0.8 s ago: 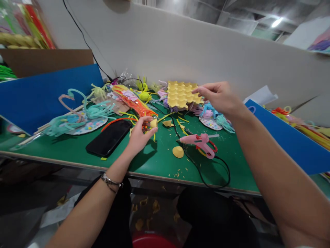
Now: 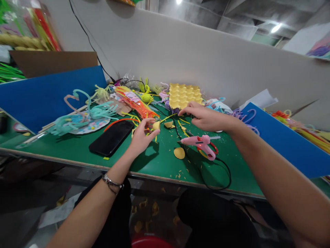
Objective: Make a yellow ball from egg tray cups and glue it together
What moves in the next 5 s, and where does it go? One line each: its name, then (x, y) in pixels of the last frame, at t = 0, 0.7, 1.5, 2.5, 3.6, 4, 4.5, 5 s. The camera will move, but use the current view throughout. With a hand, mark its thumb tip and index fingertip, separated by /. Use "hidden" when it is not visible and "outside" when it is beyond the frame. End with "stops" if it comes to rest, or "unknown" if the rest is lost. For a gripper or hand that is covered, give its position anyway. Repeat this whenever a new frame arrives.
yellow egg tray cup: (156, 126) (158, 126) (159, 127) (160, 128) (154, 122) (155, 122) (160, 124) (164, 128)
left hand: (159, 130)/(155, 122) (161, 132)/(156, 123) (161, 132)/(157, 124) (162, 134)/(158, 124) (151, 119)/(150, 122) (151, 119)/(151, 121) (157, 122)/(156, 123) (164, 127)/(161, 124)
right hand: (194, 120)/(178, 119) (197, 109)/(196, 119) (210, 95)/(204, 112) (192, 112)/(192, 126) (186, 149)/(180, 144) (182, 173)/(179, 176) (186, 187)/(181, 192) (183, 192)/(185, 193)

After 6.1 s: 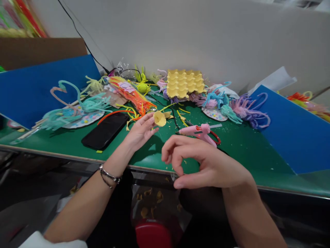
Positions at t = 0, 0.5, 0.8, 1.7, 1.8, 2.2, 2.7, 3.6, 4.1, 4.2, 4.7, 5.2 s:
yellow egg tray cup: (160, 118) (160, 119) (159, 119) (163, 119) (164, 120) (166, 121) (173, 127) (176, 131) stops
yellow egg tray cup: (176, 144) (176, 144) (176, 144) (176, 144) (172, 151) (173, 144) (183, 128) (187, 126) (182, 130) stops
left hand: (158, 118)/(156, 114) (158, 118)/(155, 114) (158, 118)/(155, 115) (164, 123)/(159, 113) (164, 123)/(158, 114) (164, 121)/(161, 118) (173, 128)/(167, 123) (175, 133)/(168, 124) (178, 134)/(172, 130) (179, 134)/(173, 130) (179, 135)/(173, 130) (177, 137)/(175, 129)
right hand: (171, 190)/(184, 184) (177, 205)/(151, 191) (169, 163)/(161, 160) (173, 146)/(171, 144) (171, 154)/(168, 151) (175, 153)/(171, 146) (180, 138)/(183, 124) (186, 136)/(188, 121) (183, 140)/(181, 126) (182, 140)/(180, 126) (181, 142)/(179, 128) (183, 143)/(181, 128)

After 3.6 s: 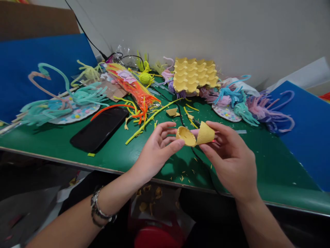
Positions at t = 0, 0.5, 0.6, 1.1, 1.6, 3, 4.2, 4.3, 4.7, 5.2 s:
yellow egg tray cup: (186, 136) (183, 138) (183, 138) (183, 139) (185, 140) (189, 143) (183, 141) (184, 142) (186, 145) (187, 145)
yellow egg tray cup: (205, 134) (200, 140) (200, 141) (197, 144) (199, 144) (206, 146) hidden hidden hidden hidden
left hand: (186, 140)/(176, 127) (191, 144)/(181, 135) (192, 144)/(182, 136) (192, 145)/(183, 136) (191, 148)/(186, 135) (185, 155)/(195, 138) (188, 156)/(186, 134) (189, 157)/(187, 134) (188, 159)/(190, 137) (187, 160)/(194, 140)
right hand: (199, 145)/(205, 126) (195, 150)/(194, 131) (195, 150)/(193, 132) (193, 153)/(191, 135) (195, 155)/(195, 136) (194, 157)/(200, 138) (193, 160)/(198, 138) (192, 159)/(199, 136) (196, 158)/(199, 136) (198, 158)/(199, 140)

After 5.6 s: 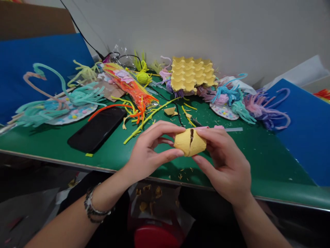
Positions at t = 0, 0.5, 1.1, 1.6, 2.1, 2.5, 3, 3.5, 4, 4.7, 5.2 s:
yellow egg tray cup: (183, 141) (183, 140) (184, 141) (185, 144) (184, 146) (183, 147) (184, 136) (180, 134) (182, 142) (175, 127) (171, 124)
yellow egg tray cup: (198, 143) (197, 142) (197, 144) (200, 145) (197, 148) (196, 150) (189, 145) (180, 146) (182, 151) (175, 138) (172, 134)
left hand: (185, 154)/(188, 133) (185, 150)/(187, 133) (186, 151)/(190, 133) (186, 159)/(193, 134) (179, 156)/(191, 139) (179, 157)/(194, 140) (192, 174)/(190, 134) (187, 159)/(183, 136) (187, 163)/(191, 138) (183, 149)/(182, 125) (181, 145)/(176, 121)
right hand: (191, 156)/(194, 134) (191, 154)/(195, 132) (192, 157)/(196, 138) (194, 157)/(199, 137) (197, 154)/(194, 144) (198, 155)/(192, 147) (191, 156)/(186, 157) (189, 158)/(197, 148) (185, 158)/(184, 136) (225, 156)/(232, 128) (197, 154)/(201, 143)

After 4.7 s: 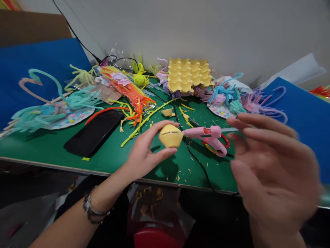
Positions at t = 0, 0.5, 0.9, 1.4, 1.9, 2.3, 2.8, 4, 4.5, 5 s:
yellow egg tray cup: (170, 129) (167, 126) (167, 125) (167, 126) (165, 124) (170, 130) (175, 131) (178, 134) stops
yellow egg tray cup: (171, 140) (168, 136) (168, 136) (168, 135) (159, 129) (165, 133) (173, 140) (177, 143) (180, 146) (178, 144)
left hand: (179, 151)/(177, 126) (177, 146)/(172, 122) (176, 145)/(171, 123) (175, 143)/(171, 124) (153, 117)/(171, 126) (159, 121)/(181, 132) (169, 138)/(186, 132) (176, 145)/(186, 135) (175, 149)/(188, 138) (174, 144)/(189, 136)
right hand: (220, 156)/(225, 129) (193, 155)/(195, 144) (191, 154)/(189, 147) (185, 159)/(188, 154) (183, 159)/(181, 158) (189, 153)/(186, 165) (190, 160)/(184, 137) (193, 153)/(195, 143) (193, 150)/(192, 150) (220, 145)/(210, 133)

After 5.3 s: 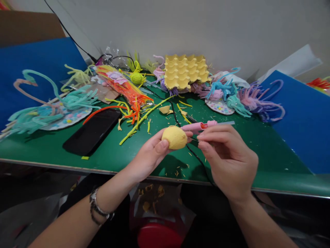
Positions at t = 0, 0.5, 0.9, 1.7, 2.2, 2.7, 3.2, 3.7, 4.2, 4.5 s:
left hand: (169, 138)/(186, 132) (169, 137)/(183, 130) (168, 136)/(182, 130) (171, 138)/(183, 131) (173, 140)/(184, 132) (171, 136)/(182, 131) (171, 138)/(180, 130) (172, 140)/(181, 131) (172, 140)/(181, 130) (173, 141)/(179, 130)
right hand: (199, 142)/(197, 140) (193, 145)/(202, 143) (204, 140)/(203, 153) (192, 142)/(189, 141) (190, 144)/(189, 144) (196, 141)/(191, 128) (192, 141)/(185, 137) (188, 142)/(187, 141) (189, 142)/(188, 142) (194, 139)/(185, 136)

